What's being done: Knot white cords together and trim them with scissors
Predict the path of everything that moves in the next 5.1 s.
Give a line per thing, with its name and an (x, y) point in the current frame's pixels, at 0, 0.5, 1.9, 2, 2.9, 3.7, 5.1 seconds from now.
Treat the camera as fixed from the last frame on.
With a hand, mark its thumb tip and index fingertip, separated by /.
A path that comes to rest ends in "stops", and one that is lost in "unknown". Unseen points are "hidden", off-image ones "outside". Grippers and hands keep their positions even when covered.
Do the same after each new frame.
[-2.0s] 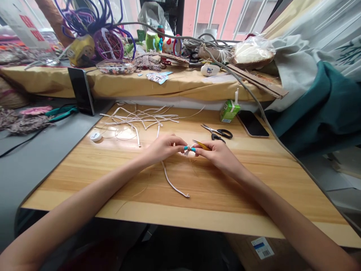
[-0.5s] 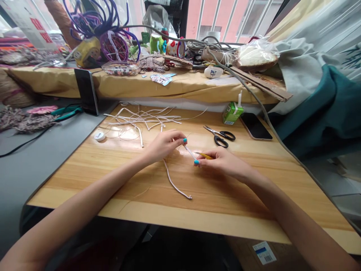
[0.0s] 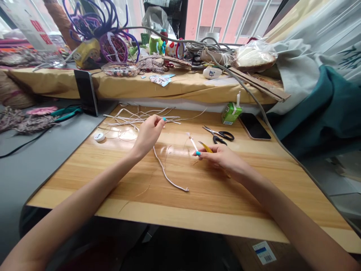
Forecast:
yellow tweezers: (206, 148) (202, 149) (212, 151) (212, 151) (210, 151) (211, 153) (199, 159)
short knotted white cord: (193, 144) (184, 143) (185, 143) (186, 143) (183, 141) (183, 143) (198, 149)
left hand: (164, 121)/(166, 126) (189, 147)/(189, 152) (188, 153)/(188, 149) (189, 155)/(189, 150) (185, 150)/(187, 148) (185, 152)/(188, 149) (191, 158)/(195, 158)
right hand: (196, 154)/(194, 157) (196, 150)/(193, 156) (200, 154)/(194, 155) (201, 155)/(196, 157) (198, 152)/(191, 150) (198, 154)/(194, 154) (199, 156)/(200, 167)

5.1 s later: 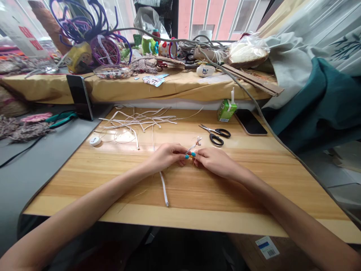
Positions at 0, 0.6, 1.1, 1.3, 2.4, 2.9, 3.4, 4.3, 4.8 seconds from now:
yellow tweezers: (196, 158) (204, 140) (199, 146) (200, 147) (206, 146) (206, 151) (208, 149) (209, 147) (207, 150)
short knotted white cord: (194, 148) (184, 137) (188, 151) (189, 149) (187, 145) (188, 145) (190, 142) (191, 142) (189, 147)
long white cord: (161, 175) (152, 174) stops
left hand: (188, 157)/(192, 157) (180, 146)/(180, 150) (184, 152)/(182, 156) (184, 150)/(188, 149) (180, 143)/(180, 146) (182, 146)/(179, 145) (180, 144)/(186, 143) (180, 144)/(188, 141) (182, 146)/(182, 146)
right hand: (195, 155)/(197, 165) (204, 138)/(203, 149) (195, 150)/(191, 148) (197, 148)/(192, 147) (195, 148)/(196, 149) (196, 149)/(196, 150) (198, 147)/(199, 149) (198, 147)/(200, 148) (195, 150)/(198, 154)

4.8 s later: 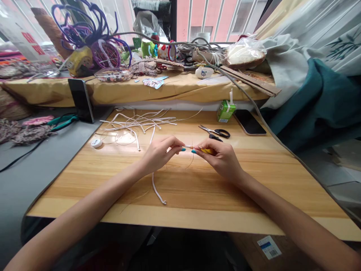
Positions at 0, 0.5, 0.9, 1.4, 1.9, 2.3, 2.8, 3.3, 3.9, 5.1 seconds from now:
left hand: (182, 147)/(182, 147) (182, 148)/(178, 148) (182, 147)/(191, 145) (183, 151)/(184, 150) (184, 150)/(187, 147) (187, 152)/(187, 151) (186, 148)/(185, 153) (187, 145)/(188, 154) (187, 146)/(186, 157) (187, 153)/(188, 161)
right hand: (195, 150)/(198, 155) (193, 151)/(193, 147) (194, 149)/(196, 143) (191, 157)/(198, 149) (192, 154)/(200, 147) (190, 158)/(197, 153) (192, 155)/(200, 150) (190, 156)/(199, 150) (190, 158)/(198, 151) (189, 161)/(197, 153)

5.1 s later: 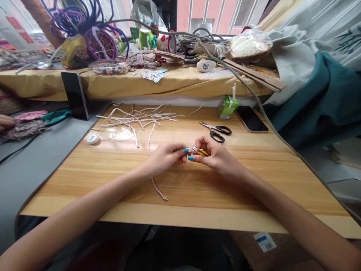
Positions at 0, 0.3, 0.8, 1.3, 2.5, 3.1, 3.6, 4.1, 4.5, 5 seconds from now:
black-handled scissors: (216, 130) (216, 130) (216, 130) (216, 132) (207, 133) (203, 151) (203, 151) (202, 151) (207, 148) (205, 153)
yellow tweezers: (203, 152) (199, 152) (220, 149) (205, 140) stops
short knotted white cord: (192, 148) (191, 149) (183, 150) (182, 149) (180, 137) (177, 131) (181, 132) (180, 131) (178, 128) (181, 131)
left hand: (188, 151)/(189, 158) (184, 148)/(183, 157) (177, 140)/(181, 136) (179, 145)/(180, 146) (176, 139)/(178, 137) (176, 132)/(176, 131) (179, 135)/(178, 131) (178, 134)/(177, 130) (176, 129)/(179, 127) (177, 132)/(180, 129)
right hand: (190, 158)/(198, 151) (190, 156)/(195, 149) (216, 129)/(209, 124) (220, 134)/(216, 128) (207, 137)/(200, 128) (205, 148)/(190, 158) (205, 149)/(191, 159) (201, 153)/(195, 159) (208, 137)/(192, 151) (203, 142)/(190, 159)

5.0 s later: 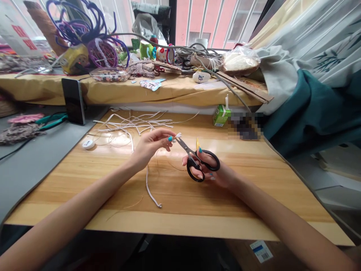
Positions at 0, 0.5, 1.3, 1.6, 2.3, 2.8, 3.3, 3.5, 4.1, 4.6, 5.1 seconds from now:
black-handled scissors: (197, 160) (195, 160) (218, 142) stops
yellow tweezers: (197, 148) (197, 148) (200, 156) (200, 160) (202, 159) (197, 151) (195, 153) (190, 156) (191, 155) (194, 157) (197, 154)
short knotted white cord: (175, 138) (176, 140) (176, 158) (176, 158) (178, 157) (183, 156) stops
left hand: (172, 139)/(175, 136) (174, 141)/(176, 138) (173, 149)/(174, 150) (174, 150)/(177, 150) (176, 155)/(178, 152) (183, 157)/(184, 150) (180, 160)/(182, 160) (182, 160)/(182, 159) (177, 157)/(178, 158) stops
right hand: (196, 149)/(184, 165) (190, 154)/(183, 165) (205, 150)/(196, 147) (200, 156)/(194, 156) (199, 154)/(194, 145) (186, 154)/(184, 158) (190, 161)/(189, 163) (185, 162)/(183, 163) (184, 163)/(183, 159) (192, 162)/(192, 164) (194, 159)/(200, 162)

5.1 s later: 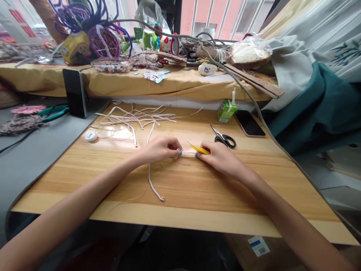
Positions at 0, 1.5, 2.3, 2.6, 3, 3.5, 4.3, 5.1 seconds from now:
yellow tweezers: (201, 150) (199, 158) (190, 150) (189, 150) (188, 152) (193, 155) (191, 149) (205, 149)
short knotted white cord: (189, 153) (181, 142) (176, 144) (175, 143) (177, 144) (183, 144) (181, 142) (185, 142)
left hand: (180, 153)/(181, 153) (189, 150)/(189, 153) (179, 145)/(179, 149) (181, 146)/(180, 150) (183, 148)/(182, 151) (185, 154)/(187, 156) (183, 147)/(183, 154) (185, 147)/(185, 145)
right hand: (198, 154)/(203, 158) (184, 156)/(187, 161) (191, 153)/(186, 147) (191, 154)/(188, 152) (192, 153)/(190, 153) (193, 155)/(190, 157) (191, 153)/(188, 146) (194, 152)/(191, 151)

